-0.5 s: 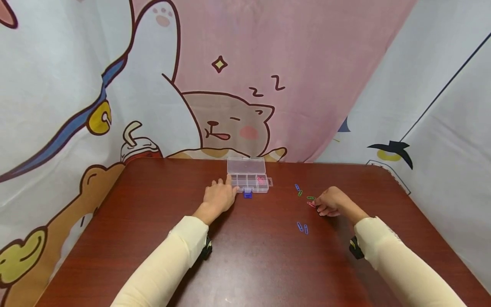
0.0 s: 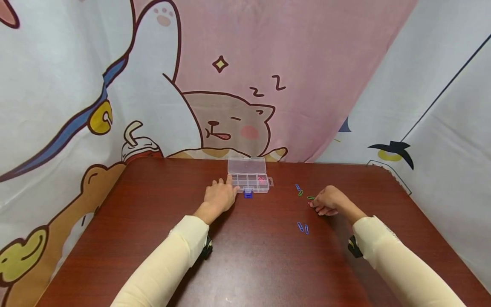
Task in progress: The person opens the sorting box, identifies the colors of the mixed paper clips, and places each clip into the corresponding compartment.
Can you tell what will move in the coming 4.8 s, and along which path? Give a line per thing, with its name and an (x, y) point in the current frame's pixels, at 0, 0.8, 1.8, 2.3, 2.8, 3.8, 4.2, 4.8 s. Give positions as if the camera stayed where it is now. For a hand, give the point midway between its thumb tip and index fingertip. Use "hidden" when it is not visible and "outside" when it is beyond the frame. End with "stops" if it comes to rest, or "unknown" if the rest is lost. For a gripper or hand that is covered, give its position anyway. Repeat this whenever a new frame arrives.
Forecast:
pink paper clip: (311, 205) (311, 203) (277, 172) (266, 174) (264, 177) hidden hidden hidden
right hand: (317, 206) (318, 206) (282, 174) (272, 174) (270, 172) (283, 175) (293, 177) (305, 187)

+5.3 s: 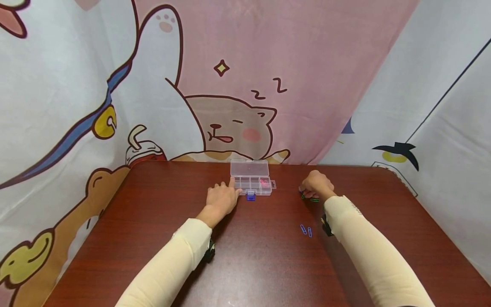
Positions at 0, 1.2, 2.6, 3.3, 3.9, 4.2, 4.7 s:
blue paper clip: (301, 189) (298, 186) (267, 184) (267, 187) hidden hidden hidden
right hand: (309, 191) (302, 185) (273, 181) (274, 184) (287, 188) (300, 196) (311, 217)

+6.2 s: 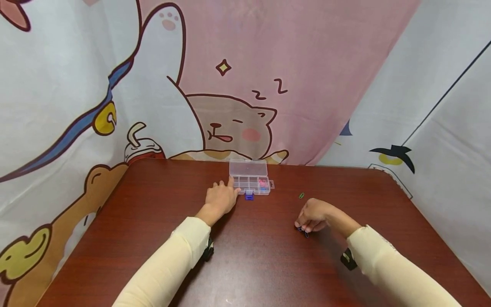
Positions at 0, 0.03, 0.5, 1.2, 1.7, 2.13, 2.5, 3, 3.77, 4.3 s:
blue paper clip: (300, 229) (298, 227) (285, 199) (269, 185) (265, 186) (265, 188) hidden hidden hidden hidden
right hand: (301, 224) (301, 223) (293, 196) (272, 181) (271, 182) (272, 183) (276, 186) (293, 195) (310, 208) (310, 225)

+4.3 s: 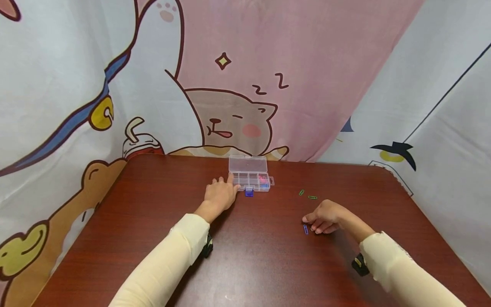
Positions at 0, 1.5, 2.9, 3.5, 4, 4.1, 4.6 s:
blue paper clip: (305, 229) (307, 229) (269, 182) (267, 184) hidden hidden hidden
right hand: (310, 222) (313, 226) (274, 180) (272, 179) (278, 180) (281, 181) (302, 186)

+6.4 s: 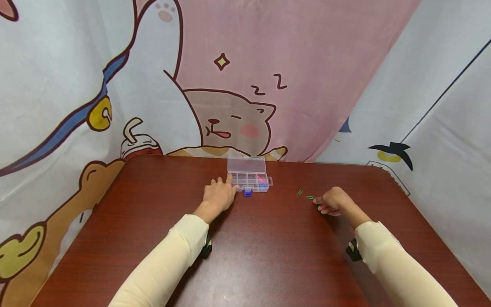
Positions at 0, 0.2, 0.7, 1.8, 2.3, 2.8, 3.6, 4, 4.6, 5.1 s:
green paper clip: (317, 205) (309, 200) (284, 188) (257, 182) hidden hidden hidden hidden hidden hidden
right hand: (320, 204) (314, 198) (288, 187) (262, 179) (265, 179) (284, 180) (314, 194) (316, 195) stops

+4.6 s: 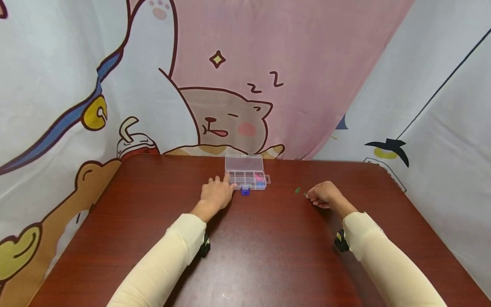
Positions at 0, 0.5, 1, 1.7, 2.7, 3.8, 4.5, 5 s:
green paper clip: (307, 195) (307, 195) (297, 185) (266, 179) (254, 180) hidden hidden hidden
right hand: (313, 197) (313, 195) (302, 186) (270, 178) (257, 177) (268, 178) (292, 182) (302, 186)

